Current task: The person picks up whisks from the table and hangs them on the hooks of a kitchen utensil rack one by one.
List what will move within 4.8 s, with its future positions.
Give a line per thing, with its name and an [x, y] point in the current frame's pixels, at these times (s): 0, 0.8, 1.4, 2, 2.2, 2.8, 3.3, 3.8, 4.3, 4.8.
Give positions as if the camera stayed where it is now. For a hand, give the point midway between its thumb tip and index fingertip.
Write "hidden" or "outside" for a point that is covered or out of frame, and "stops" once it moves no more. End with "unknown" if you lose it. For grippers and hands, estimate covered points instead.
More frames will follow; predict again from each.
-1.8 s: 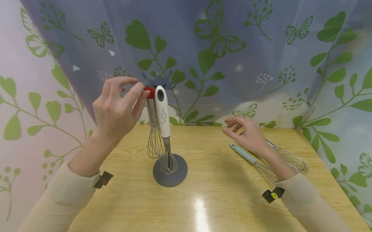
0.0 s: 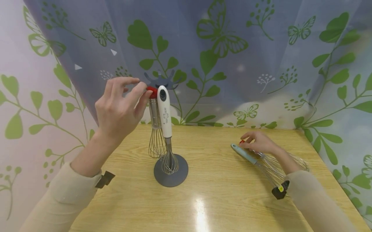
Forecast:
light blue handled whisk: [257, 163] [257, 163] [256, 163] [256, 164] [256, 164] [255, 164] [255, 164] [255, 162] [252, 160] [248, 157]
right hand: [238, 141] [239, 144] [238, 146] [235, 148] [235, 148] [235, 151] [235, 150] [234, 148] [232, 144] [230, 140]

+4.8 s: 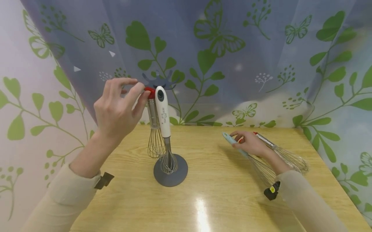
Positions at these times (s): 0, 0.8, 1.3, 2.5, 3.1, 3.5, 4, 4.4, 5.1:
light blue handled whisk: [247, 156] [240, 151] [236, 150] [224, 149] [218, 147] [214, 145] [210, 141] [205, 138] [198, 135]
right hand: [229, 139] [224, 134] [222, 133] [216, 128] [213, 126] [211, 124] [206, 120] [203, 117] [197, 112]

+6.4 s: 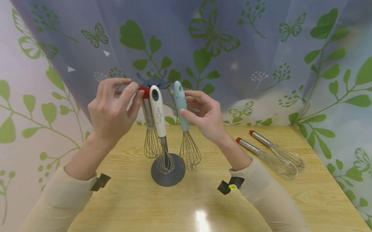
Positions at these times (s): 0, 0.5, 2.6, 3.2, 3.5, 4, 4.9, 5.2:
light blue handled whisk: [185, 128] [184, 126] [184, 128] [182, 128] [180, 128] [177, 127] [173, 125] [172, 125]
right hand: [183, 103] [181, 101] [176, 103] [175, 104] [175, 105] [173, 105] stops

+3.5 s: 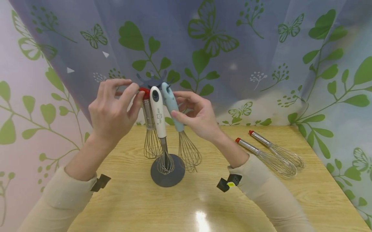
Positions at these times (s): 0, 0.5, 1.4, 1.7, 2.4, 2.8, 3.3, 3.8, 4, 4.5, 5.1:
right hand: [174, 105] [173, 106] [171, 105] [171, 105] [172, 105] [174, 99] [178, 90] [174, 87] stops

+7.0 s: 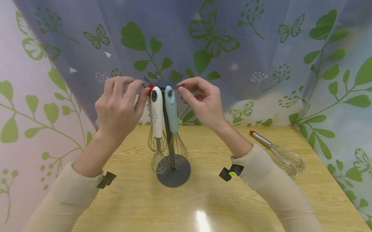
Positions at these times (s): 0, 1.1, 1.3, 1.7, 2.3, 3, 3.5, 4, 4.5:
right hand: [181, 90] [178, 94] [178, 94] [178, 94] [179, 94] [181, 98] [186, 113] [199, 125] [212, 129]

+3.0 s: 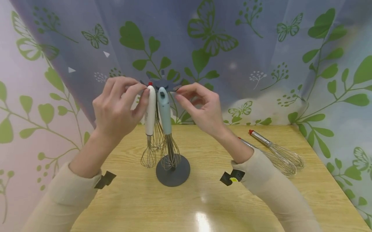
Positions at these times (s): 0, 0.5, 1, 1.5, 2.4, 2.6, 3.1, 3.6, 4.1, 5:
right hand: [179, 97] [184, 112] [197, 125] [211, 128] [223, 130] [226, 130] [232, 130] [234, 130] [237, 134] [240, 138]

